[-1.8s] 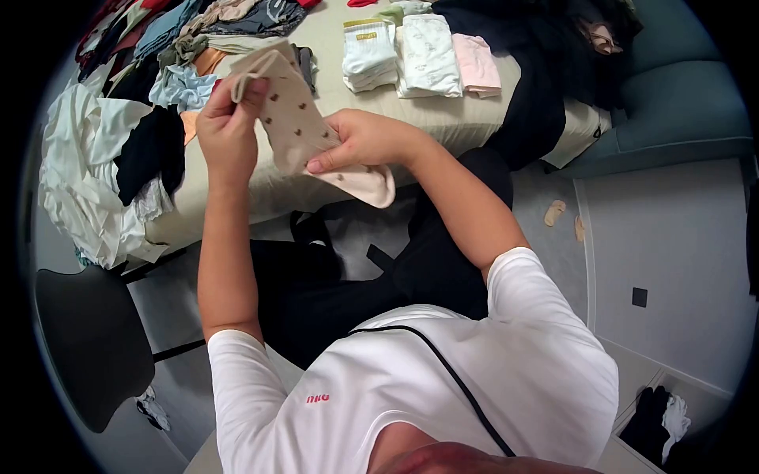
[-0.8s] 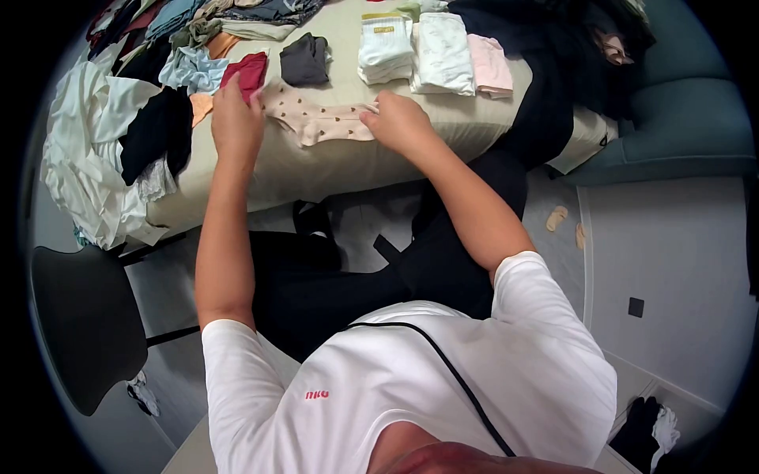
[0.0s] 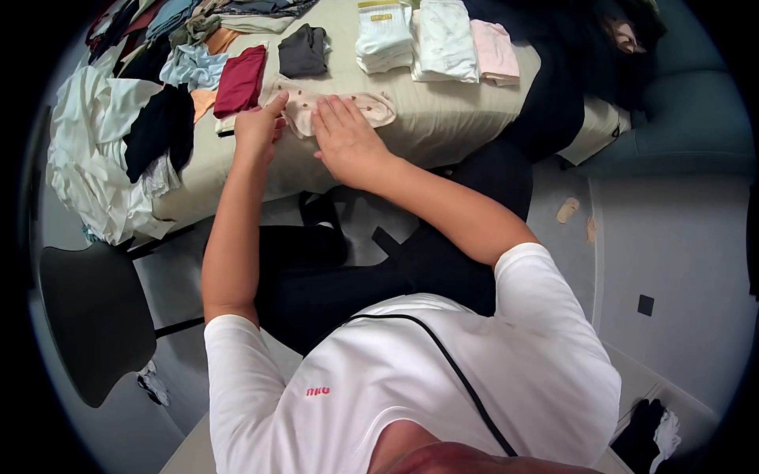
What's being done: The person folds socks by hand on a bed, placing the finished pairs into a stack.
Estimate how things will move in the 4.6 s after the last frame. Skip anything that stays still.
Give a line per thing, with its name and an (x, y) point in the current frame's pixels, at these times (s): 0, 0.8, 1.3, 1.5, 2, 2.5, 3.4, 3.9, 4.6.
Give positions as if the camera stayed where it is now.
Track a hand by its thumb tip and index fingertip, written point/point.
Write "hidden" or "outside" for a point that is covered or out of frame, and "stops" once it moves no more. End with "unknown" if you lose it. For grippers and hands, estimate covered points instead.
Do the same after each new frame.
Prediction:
pink socks with brown dots: (320, 107) (372, 103) (356, 115) (341, 107) (268, 52) (267, 48) (293, 43) (281, 40) (281, 40)
left hand: (286, 96)/(278, 106) (361, 124)/(366, 107) (342, 111)/(328, 109) (337, 102)/(335, 102) (288, 67)/(291, 72) (299, 66)/(307, 74) (332, 76)/(299, 42) (319, 38)/(289, 30) (293, 21)/(273, 8)
right hand: (320, 151)/(318, 112) (400, 108)/(406, 91) (376, 115)/(399, 101) (370, 107)/(388, 91) (306, 22)/(307, 4) (291, 30)/(278, 27) (272, 56)/(294, 27) outside outside

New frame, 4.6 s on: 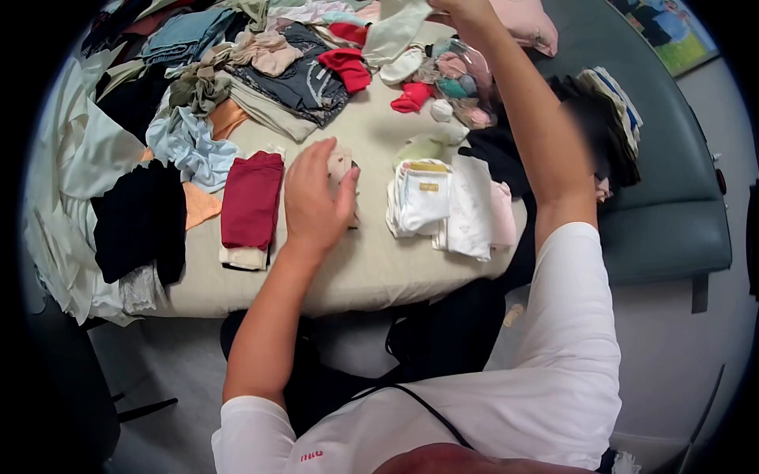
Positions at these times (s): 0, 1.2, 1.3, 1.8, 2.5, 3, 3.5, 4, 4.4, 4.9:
white ankle sock: (393, 31) (345, 158) (359, 167) (373, 269) (412, 289) (386, 281) (407, 294) (391, 305) (401, 290) (376, 261)
white ankle sock: (402, 65) (406, 23) (366, 65) (352, 229) (390, 259) (372, 259) (392, 271) (375, 285) (386, 270) (364, 243)
left hand: (353, 174)/(332, 142) (325, 141)/(345, 131) (316, 135)/(346, 130) (336, 239)/(354, 195) (399, 279)/(394, 224) (368, 256)/(364, 234) (387, 276)/(387, 264) (391, 270)/(386, 236) (391, 276)/(382, 259) (323, 218)/(335, 224)
right hand: (426, 0)/outside (429, 27)/(423, 7) (408, 96)/(396, 59) (386, 251)/(395, 224) (423, 255)/(426, 239) (416, 270)/(430, 235) (426, 272)/(433, 245) (419, 277)/(416, 257) (427, 265)/(424, 253) (425, 257)/(426, 248)

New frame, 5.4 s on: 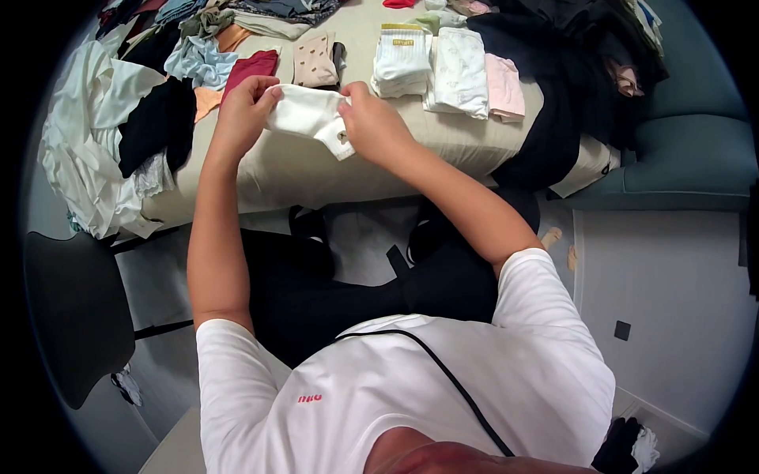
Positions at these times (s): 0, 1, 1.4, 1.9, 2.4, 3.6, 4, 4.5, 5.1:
white ankle sock: (311, 114) (305, 123) (300, 120) (307, 117) (304, 118) (312, 117) (313, 116) (356, 88) (329, 74)
white ankle sock: (311, 113) (305, 122) (300, 119) (307, 117) (304, 118) (312, 117) (313, 116) (356, 88) (329, 74)
left hand: (278, 85)/(278, 82) (274, 97)/(275, 80) (323, 156)/(318, 133) (300, 114)/(285, 99) (295, 117)/(275, 100) (303, 143)/(309, 118) (303, 137)/(309, 116) (331, 106)/(352, 74) (307, 74)/(320, 71)
right hand: (343, 111)/(350, 99) (345, 147)/(341, 141) (343, 141)/(332, 116) (324, 113)/(333, 88) (316, 116)/(326, 92) (334, 138)/(330, 126) (326, 137)/(329, 123) (358, 78)/(344, 77) (371, 89)/(348, 55)

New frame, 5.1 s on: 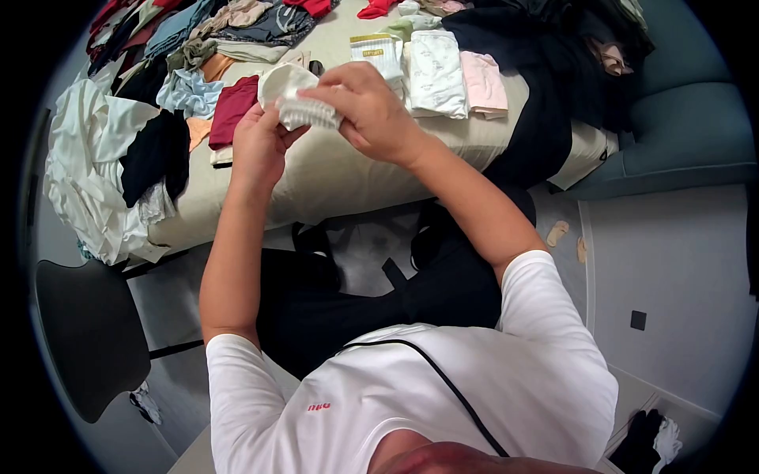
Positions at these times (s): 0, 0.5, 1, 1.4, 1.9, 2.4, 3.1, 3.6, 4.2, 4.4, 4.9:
white ankle sock: (296, 96) (308, 97) (334, 99) (352, 58) (333, 65) (332, 84) (324, 84) (350, 66) (311, 150) (311, 149) (296, 143)
white ankle sock: (296, 96) (308, 97) (334, 99) (352, 58) (333, 65) (332, 84) (324, 84) (350, 66) (311, 150) (311, 149) (296, 143)
left hand: (279, 98)/(292, 92) (302, 112)/(309, 91) (328, 94)/(330, 87) (334, 47)/(345, 40) (305, 58)/(323, 51) (309, 83)/(302, 60) (306, 75)/(306, 57) (330, 94)/(325, 73) (283, 143)/(278, 128) (282, 138)/(270, 125) (323, 172)/(307, 164)
right hand: (336, 104)/(306, 77) (315, 99)/(334, 79) (338, 75)/(349, 65) (372, 39)/(349, 13) (338, 69)/(343, 35) (348, 79)/(339, 52) (354, 105)/(342, 92) (362, 60)/(368, 40) (338, 143)/(353, 127) (339, 142)/(356, 122) (321, 141)/(328, 120)

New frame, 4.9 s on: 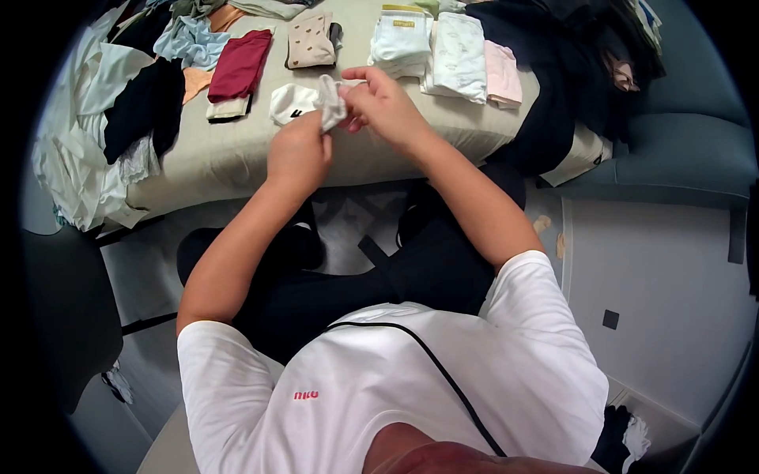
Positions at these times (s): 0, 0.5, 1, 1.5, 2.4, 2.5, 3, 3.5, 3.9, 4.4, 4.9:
white ankle sock: (311, 102) (290, 109) (295, 114) (300, 95) (392, 30) (400, 35) (403, 52) (402, 28) (399, 36) (405, 36) (406, 35)
white ankle sock: (311, 102) (290, 109) (295, 114) (300, 95) (392, 30) (400, 35) (403, 52) (402, 28) (399, 36) (405, 36) (406, 35)
left hand: (334, 136)/(319, 126) (291, 105)/(290, 102) (286, 111)/(264, 109) (294, 98)/(298, 74) (409, 24)/(398, 17) (404, 25)/(398, 20) (403, 44)/(402, 25) (408, 35)/(406, 10) (402, 42)/(400, 21) (405, 36)/(397, 12) (410, 35)/(400, 11)
right hand: (342, 103)/(348, 83) (300, 108)/(310, 85) (302, 112)/(315, 92) (304, 107)/(326, 79) (409, 11)/outside (406, 20)/(405, 9) (407, 35)/(407, 32) (406, 12)/(411, 3) (391, 16)/(406, 4) (408, 20)/outside (412, 20)/outside

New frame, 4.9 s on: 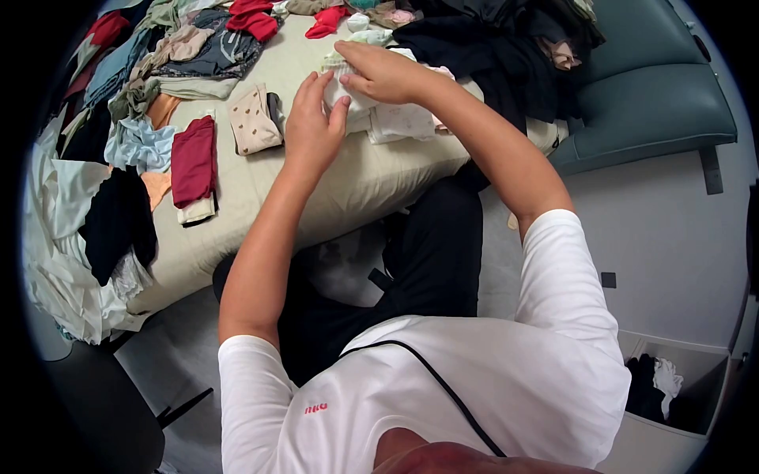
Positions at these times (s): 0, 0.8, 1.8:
left hand: (346, 98)/(330, 73) (341, 98)/(319, 72) (185, 208)/(189, 196)
right hand: (344, 78)/(339, 46) (353, 64)/(350, 27) (376, 202)/(370, 195)

